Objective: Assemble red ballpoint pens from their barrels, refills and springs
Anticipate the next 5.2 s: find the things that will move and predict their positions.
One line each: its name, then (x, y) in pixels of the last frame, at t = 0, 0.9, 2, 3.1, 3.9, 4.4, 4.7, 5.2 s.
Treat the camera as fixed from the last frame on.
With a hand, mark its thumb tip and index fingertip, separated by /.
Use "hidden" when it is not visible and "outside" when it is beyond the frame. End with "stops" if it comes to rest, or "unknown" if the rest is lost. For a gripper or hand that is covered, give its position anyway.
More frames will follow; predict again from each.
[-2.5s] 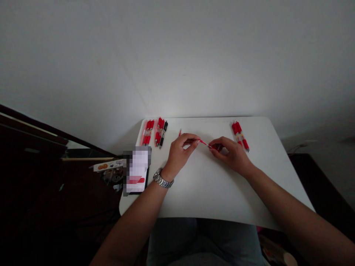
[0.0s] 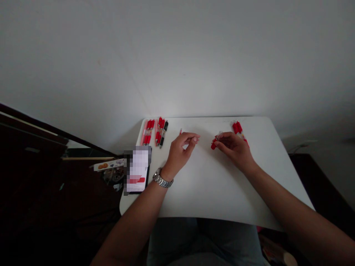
clear pen barrel: hidden hidden hidden hidden (185, 131) (190, 131) (189, 131) (195, 137)
left hand: (197, 140)/(199, 138) (179, 135)/(181, 132) (183, 139)/(181, 139) (181, 139)/(179, 140) (184, 133)/(183, 134) (191, 135)/(191, 132) (193, 136)/(193, 135) (196, 138)/(192, 136)
right hand: (215, 144)/(218, 140) (217, 145)/(217, 141) (215, 146)/(216, 142) (215, 146)/(216, 143) (214, 148)/(214, 144) (212, 150)/(210, 143) (210, 152)/(209, 145) (210, 152)/(208, 148)

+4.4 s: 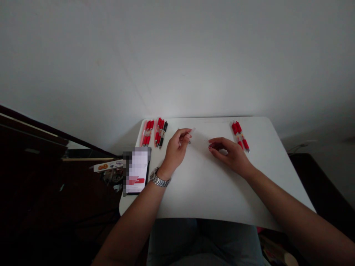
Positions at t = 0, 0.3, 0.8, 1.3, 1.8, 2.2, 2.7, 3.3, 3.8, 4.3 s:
clear pen barrel: (189, 132) (188, 131) (194, 137) (199, 141) (201, 142) (201, 142) (198, 138) (197, 137) (198, 137) (200, 139)
left hand: (190, 135)/(190, 132) (192, 136)/(192, 135) (195, 138)/(191, 137) (200, 143)/(196, 140) (201, 144)/(201, 141) (203, 144)/(203, 141) (198, 141)/(198, 137) (197, 140)/(196, 137) (197, 140)/(196, 137) (201, 142)/(200, 139)
right hand: (211, 150)/(209, 143) (210, 151)/(208, 145) (209, 152)/(207, 148) (209, 151)/(207, 148) (211, 151)/(207, 148) (212, 149)/(207, 146) (211, 149)/(211, 145) (211, 150)/(213, 144) (213, 147)/(213, 143) (218, 143)/(215, 147)

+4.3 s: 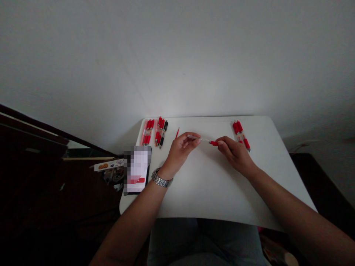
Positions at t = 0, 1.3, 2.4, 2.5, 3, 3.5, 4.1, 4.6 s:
left hand: (201, 142)/(200, 138) (200, 141)/(199, 137) (202, 142)/(201, 139) (202, 142)/(201, 139) (206, 147)/(206, 144) (181, 133)/(182, 130) (176, 138)/(176, 137) (176, 138)/(176, 140)
right hand: (219, 143)/(216, 147) (215, 146)/(215, 143) (216, 145)/(214, 145) (216, 146)/(214, 145) (212, 150)/(209, 149) (214, 147)/(213, 146) stops

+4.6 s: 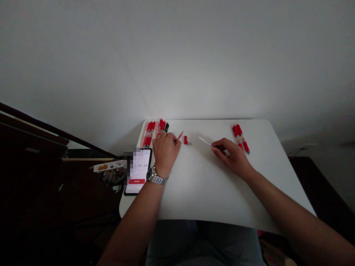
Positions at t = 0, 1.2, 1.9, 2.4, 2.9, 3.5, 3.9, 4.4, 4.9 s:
red ink refill: (180, 137) (181, 132) (182, 133) (185, 135) (192, 138) (202, 141) (203, 143) (203, 143) (205, 139)
left hand: (176, 140)/(176, 141) (184, 134)/(181, 136) (183, 133)/(178, 131) (185, 133)/(181, 133) (194, 139)/(192, 139) (196, 140)/(195, 137) (196, 141)/(195, 139) (196, 142)/(196, 139) (183, 132)/(183, 133)

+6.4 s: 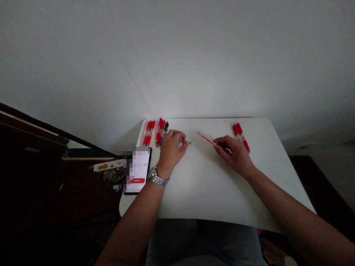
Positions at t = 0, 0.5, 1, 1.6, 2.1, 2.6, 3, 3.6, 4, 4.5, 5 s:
red rubber pen grip: (184, 140) (181, 140) (182, 141) (183, 137) (185, 134) (187, 134) (190, 136) (194, 138) (197, 140) (201, 142) (203, 142)
left hand: (183, 141)/(186, 138) (181, 140)/(184, 138) (183, 144)/(186, 140) (178, 141)/(183, 139) (186, 135)/(183, 130) (188, 135)/(183, 132) (191, 137)/(186, 133) (194, 140)/(190, 134) (199, 142)/(196, 139) (202, 146)/(200, 142) (201, 145)/(200, 140)

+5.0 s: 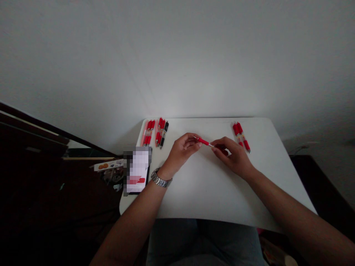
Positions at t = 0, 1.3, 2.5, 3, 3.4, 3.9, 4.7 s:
small metal spring: hidden (183, 142) (185, 138) (190, 134) (192, 135) (194, 137) (196, 138)
left hand: (202, 145)/(201, 140) (184, 141)/(183, 141) (184, 136)/(185, 137) (188, 133)/(189, 132) (190, 134)/(189, 133) (191, 135)/(190, 134) (197, 140)/(195, 138)

